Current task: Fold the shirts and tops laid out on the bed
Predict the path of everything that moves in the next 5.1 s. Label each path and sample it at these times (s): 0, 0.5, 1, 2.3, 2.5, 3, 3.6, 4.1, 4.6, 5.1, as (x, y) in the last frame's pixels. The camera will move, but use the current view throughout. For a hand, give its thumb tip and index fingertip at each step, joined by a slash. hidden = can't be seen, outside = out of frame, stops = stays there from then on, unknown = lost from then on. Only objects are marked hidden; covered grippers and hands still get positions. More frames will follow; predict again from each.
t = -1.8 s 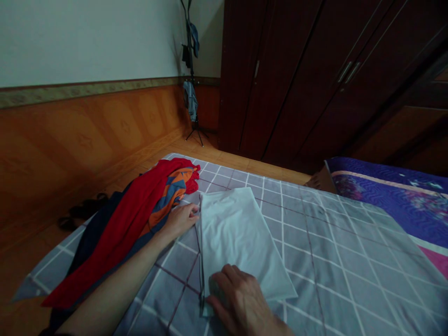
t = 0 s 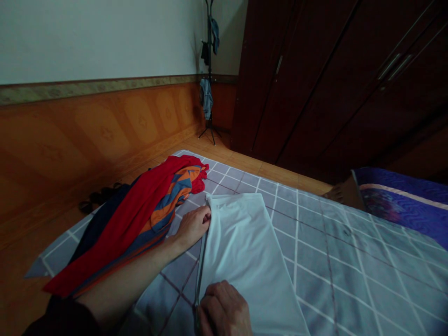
left hand: (208, 221)/(211, 220) (212, 214)/(209, 218) (214, 201)/(211, 201) (238, 221)/(245, 207) (246, 221)/(251, 204) unknown
right hand: (204, 303)/(202, 313) (202, 303)/(200, 313) (182, 327)/(193, 309) (179, 330)/(194, 299) (189, 315)/(197, 277) (195, 312)/(196, 275) (209, 291)/(218, 264) (193, 327)/(204, 269) (191, 324)/(202, 267) (194, 324)/(202, 271)

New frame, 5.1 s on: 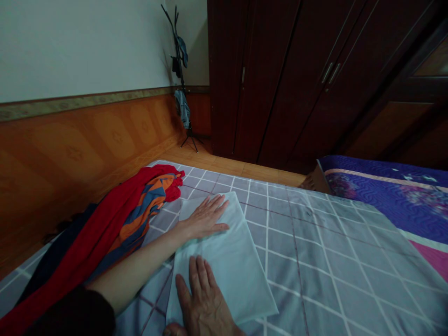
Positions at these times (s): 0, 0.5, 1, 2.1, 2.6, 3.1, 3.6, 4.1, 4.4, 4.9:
pale grey folded shirt: (218, 254) (218, 254) (213, 252) (210, 259) (209, 257) (276, 303) outside (390, 306) (397, 313) outside
left hand: (230, 229)/(229, 204) (221, 225)/(224, 205) (185, 209)/(183, 199) (189, 218)/(189, 217) (196, 221)/(196, 209) (256, 222)/(258, 212) (354, 219)/(351, 217) outside outside outside
right hand: (167, 333)/(176, 277) outside/(176, 278) (213, 274)/(214, 245) (257, 284)/(259, 277) (247, 295)/(247, 283) outside unknown

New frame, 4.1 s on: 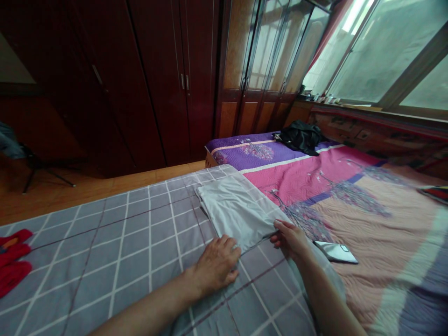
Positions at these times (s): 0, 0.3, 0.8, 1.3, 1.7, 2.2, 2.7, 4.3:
pale grey folded shirt: (238, 209) (238, 211) (237, 225) (230, 223) (231, 219) (233, 214) (232, 214) (127, 246)
left hand: (237, 268)/(240, 255) (232, 249)/(234, 251) (226, 240)/(226, 237) (205, 209)/(194, 199) (205, 211)/(205, 205) (205, 206)/(207, 194) (208, 203)/(206, 187) (226, 209)/(225, 198)
right hand: (273, 223)/(273, 222) (274, 221)/(271, 216) (280, 217)/(279, 213) (235, 182)/(237, 181) (233, 185)/(234, 185) (236, 179)/(237, 180) (235, 180)/(236, 180) (226, 184)/(232, 177)

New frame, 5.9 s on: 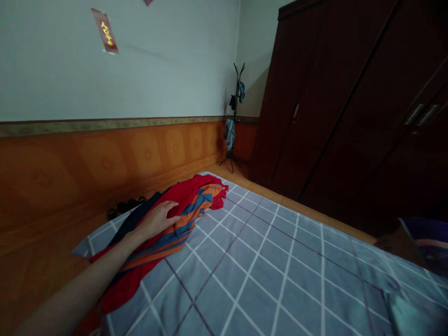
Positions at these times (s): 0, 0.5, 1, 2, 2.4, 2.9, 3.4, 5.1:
red printed T-shirt: (175, 198) (161, 200) (225, 281) (233, 300) (247, 291) (308, 327) (360, 300) (272, 212)
left hand: (183, 211)/(184, 201) (161, 191)/(162, 195) (224, 210)/(228, 214) (208, 229)/(200, 232) (241, 198)/(233, 199) (413, 242)/(379, 241) (277, 145)/(271, 148) (195, 203)/(206, 218)

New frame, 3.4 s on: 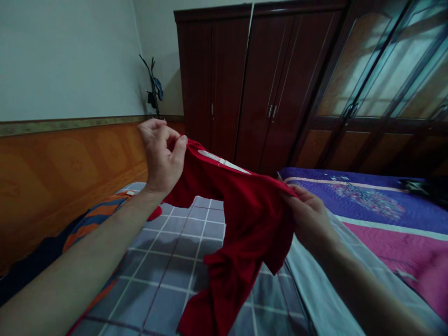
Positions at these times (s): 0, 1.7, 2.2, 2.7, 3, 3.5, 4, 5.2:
red printed T-shirt: (242, 224) (204, 202) (204, 235) (204, 258) (205, 259) (202, 256) (204, 256) (206, 259)
left hand: (186, 138)/(180, 141) (111, 219)/(131, 229) unknown
right hand: (275, 189)/(273, 187) (320, 248)/(301, 242) unknown

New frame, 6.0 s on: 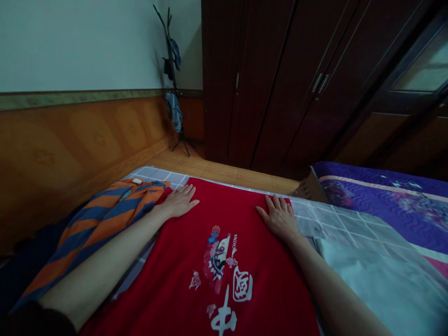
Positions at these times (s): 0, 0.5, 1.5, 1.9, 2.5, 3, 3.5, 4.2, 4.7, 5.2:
left hand: (197, 201)/(195, 189) (154, 254)/(156, 239) (149, 255)/(150, 240) (147, 260)/(149, 243) (146, 261)/(146, 248) (141, 269)/(144, 253) outside outside outside outside
right hand: (258, 209)/(267, 196) (258, 208)/(266, 196) (268, 281)/(278, 256) (274, 266)/(284, 245) outside outside outside outside outside outside

